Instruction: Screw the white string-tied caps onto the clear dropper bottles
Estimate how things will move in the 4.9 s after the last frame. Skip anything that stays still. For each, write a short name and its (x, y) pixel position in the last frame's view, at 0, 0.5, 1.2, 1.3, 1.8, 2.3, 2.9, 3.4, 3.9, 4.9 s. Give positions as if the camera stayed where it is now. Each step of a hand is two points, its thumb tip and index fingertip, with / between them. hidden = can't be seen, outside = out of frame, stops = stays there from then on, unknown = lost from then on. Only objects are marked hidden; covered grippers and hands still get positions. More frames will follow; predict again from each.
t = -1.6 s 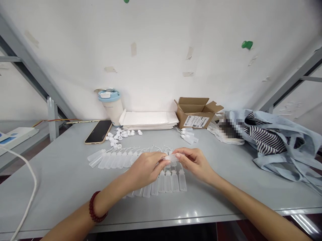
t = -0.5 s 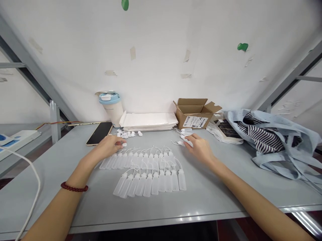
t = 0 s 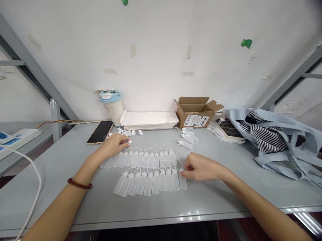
clear dropper bottle: (183, 179) (189, 179) (181, 153) (177, 154) (173, 159) (172, 163) (171, 162) (171, 162) (173, 164) (173, 156)
small white cap: (130, 142) (131, 141) (164, 156) (166, 156) (168, 160) (167, 162) (168, 161) (168, 162) (169, 164) (165, 156)
left hand: (130, 143)/(130, 142) (132, 142)/(131, 142) (165, 158)/(162, 160) (168, 158)/(165, 160) (171, 163)/(168, 166) (169, 161)/(165, 171) (170, 165)/(173, 164) (172, 164)/(173, 164) (171, 167)/(171, 170) (167, 155)/(167, 160)
right hand: (185, 173)/(198, 172) (186, 173)/(199, 180) (177, 153)/(187, 162) (175, 155)/(184, 161) (172, 162)/(178, 163) (170, 168)/(172, 163) (171, 159)/(171, 166) (170, 158)/(173, 167) (170, 157)/(174, 166) (176, 156)/(170, 153)

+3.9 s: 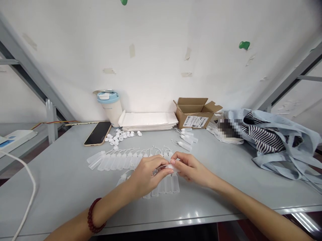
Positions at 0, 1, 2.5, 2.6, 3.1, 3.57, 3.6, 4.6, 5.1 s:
clear dropper bottle: (173, 166) (173, 158) (171, 162) (171, 162) (174, 149) (188, 140) stops
small white cap: (169, 166) (165, 158) (164, 164) (164, 164) (168, 150) (182, 139) stops
left hand: (171, 168)/(171, 172) (167, 157)/(166, 162) (166, 166)/(160, 175) (166, 168)/(161, 172) (158, 153)/(158, 150) (120, 135)/(123, 135) (121, 135)/(123, 135) (133, 140)/(141, 140) (132, 139)/(135, 140)
right hand: (170, 159)/(174, 168) (176, 158)/(170, 155) (174, 158)/(170, 162) (173, 158)/(171, 163) (178, 147)/(177, 152) (186, 142)/(187, 139) (186, 141)/(187, 139) (177, 177)/(190, 181) (178, 180)/(191, 187)

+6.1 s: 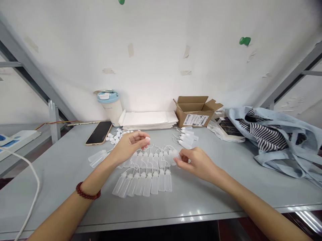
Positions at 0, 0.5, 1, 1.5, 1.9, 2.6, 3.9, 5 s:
clear dropper bottle: (176, 157) (173, 160) (172, 159) (172, 159) (170, 159) (173, 160) (171, 162) (172, 166)
small white cap: (148, 139) (164, 156) (165, 158) (166, 157) (165, 159) (167, 158) (166, 162) (168, 166)
left hand: (149, 139)/(149, 140) (167, 156)/(168, 158) (166, 160)/(169, 160) (166, 157)/(169, 154) (167, 162)/(168, 149) (168, 161)/(171, 165) (168, 163)/(162, 176) (168, 169)/(161, 179)
right hand: (175, 158)/(185, 165) (171, 163)/(173, 163) (173, 163)/(168, 157) (173, 161)/(168, 157) (170, 158)/(167, 165) (172, 160)/(169, 158) (173, 159)/(170, 160) (173, 160)/(173, 162)

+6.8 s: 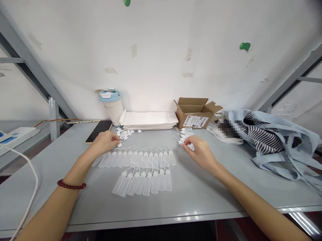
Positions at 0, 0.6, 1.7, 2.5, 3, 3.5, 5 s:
clear dropper bottle: (168, 181) (168, 181) (171, 161) stops
small white cap: (120, 145) (123, 143) (152, 148) (162, 158) (164, 159) stops
left hand: (119, 142)/(119, 144) (125, 145)/(124, 144) (153, 148)/(153, 149) (165, 158)/(162, 161) (166, 158)/(166, 159) (167, 158)/(161, 171) (165, 159)/(166, 164)
right hand: (183, 144)/(186, 147) (175, 155)/(178, 159) (172, 168)/(182, 173) (171, 166)/(168, 161) (172, 161)/(169, 165) (174, 164)/(168, 159) (172, 159)/(168, 162)

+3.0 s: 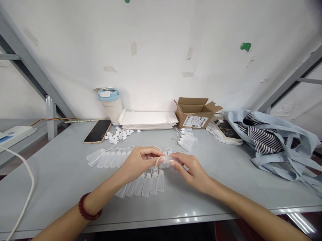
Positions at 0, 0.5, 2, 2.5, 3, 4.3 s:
clear dropper bottle: (170, 161) (170, 162) (170, 161) (169, 162) (170, 164) (186, 147)
small white cap: (164, 159) (164, 161) (165, 160) (164, 163) (166, 165) (180, 146)
left hand: (166, 159)/(166, 159) (167, 159)/(161, 171) (165, 160)/(165, 165) (166, 165)/(161, 175) (167, 168)/(162, 171) (126, 140)/(127, 138)
right hand: (172, 161)/(169, 166) (173, 164)/(168, 160) (172, 159)/(168, 163) (172, 159)/(168, 165) (170, 158)/(184, 165) (181, 147)/(182, 152)

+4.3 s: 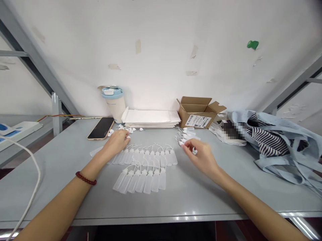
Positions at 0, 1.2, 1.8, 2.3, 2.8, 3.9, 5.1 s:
clear dropper bottle: (162, 179) (166, 178) (173, 164) (171, 163) (171, 160) (171, 160) (172, 164)
small white cap: hidden (132, 136) (160, 157) (165, 159) (165, 158) (165, 159) (169, 165)
left hand: (128, 138)/(129, 136) (133, 137)/(132, 136) (162, 156)/(163, 161) (167, 157)/(166, 161) (167, 159)/(168, 161) (169, 159)/(168, 160) (169, 169)/(163, 175)
right hand: (184, 146)/(184, 151) (165, 179)/(177, 184) (172, 167)/(180, 173) (172, 169)/(173, 168) (176, 159)/(171, 165) (176, 160)/(170, 157) (173, 158)/(183, 170)

